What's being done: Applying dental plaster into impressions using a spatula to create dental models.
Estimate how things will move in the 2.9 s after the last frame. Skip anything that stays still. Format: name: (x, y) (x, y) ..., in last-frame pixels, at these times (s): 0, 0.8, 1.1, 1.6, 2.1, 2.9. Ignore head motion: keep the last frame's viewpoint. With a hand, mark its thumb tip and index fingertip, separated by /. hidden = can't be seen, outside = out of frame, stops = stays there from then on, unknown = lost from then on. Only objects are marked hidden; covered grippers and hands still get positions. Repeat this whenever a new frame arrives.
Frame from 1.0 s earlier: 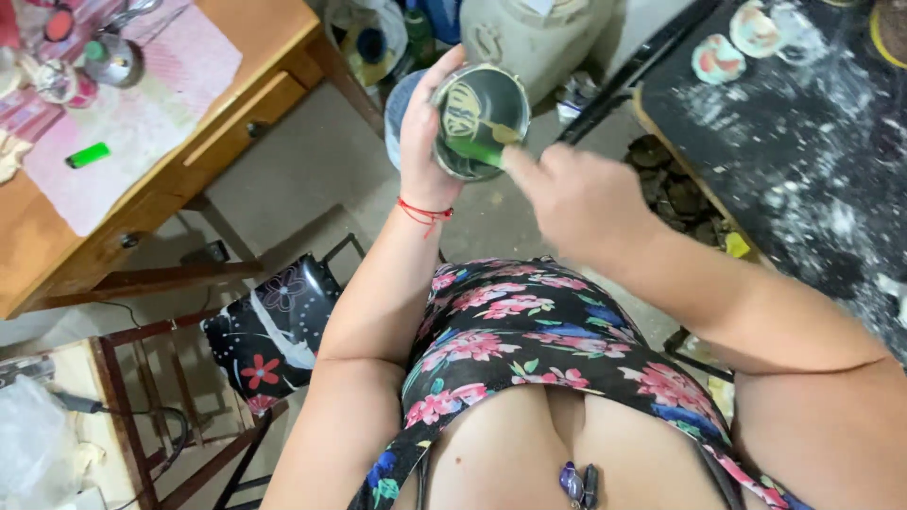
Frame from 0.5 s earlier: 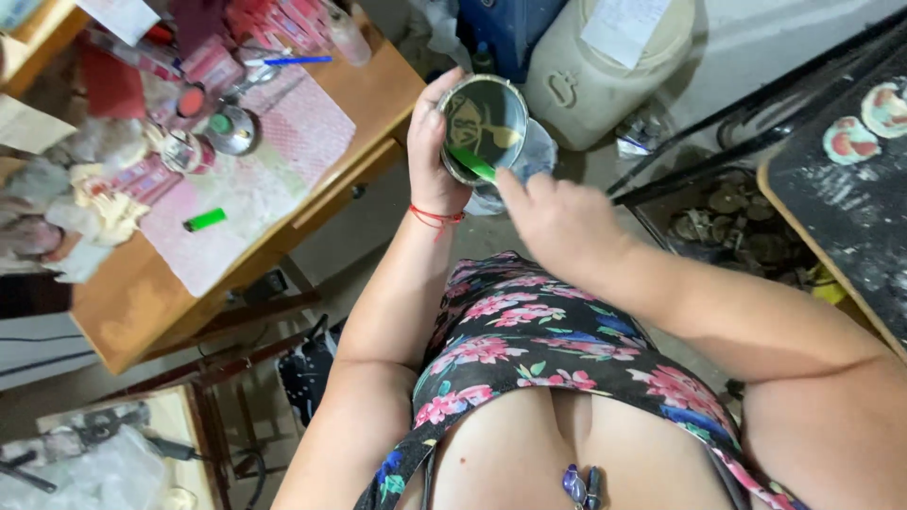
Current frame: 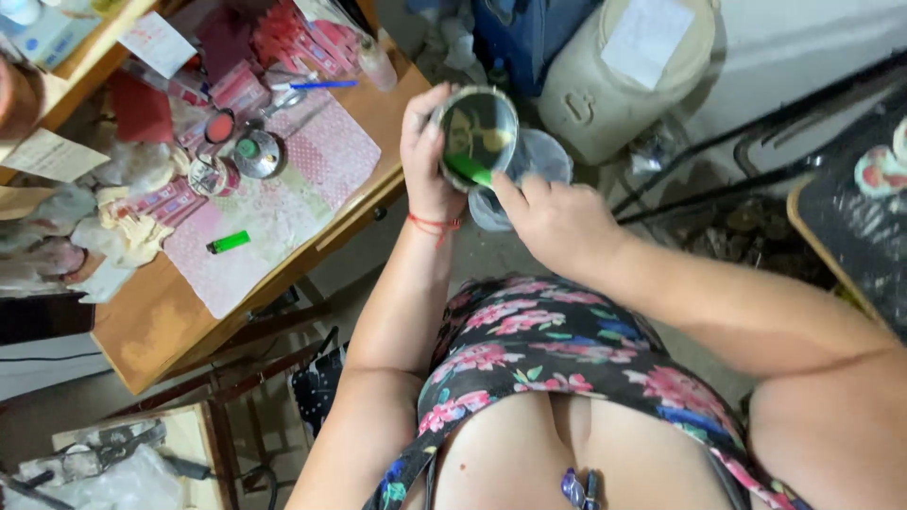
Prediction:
dark rubber mixing bowl: (478, 135) (526, 70) (547, 48) (515, 70) (426, 159) (505, 121)
green plastic spatula: (472, 170) (532, 57) (570, 5) (513, 131) (543, 124) (547, 92)
left hand: (442, 125)/(449, 93) (496, 62)/(488, 29) (528, 49)/(519, 9) (464, 78)/(479, 38) (388, 165)/(395, 144) (497, 107)/(483, 88)
right hand: (518, 190)/(501, 161) (574, 93)/(556, 77) (602, 20)/outside (545, 159)/(537, 166) (577, 126)/(565, 115) (582, 88)/(574, 70)

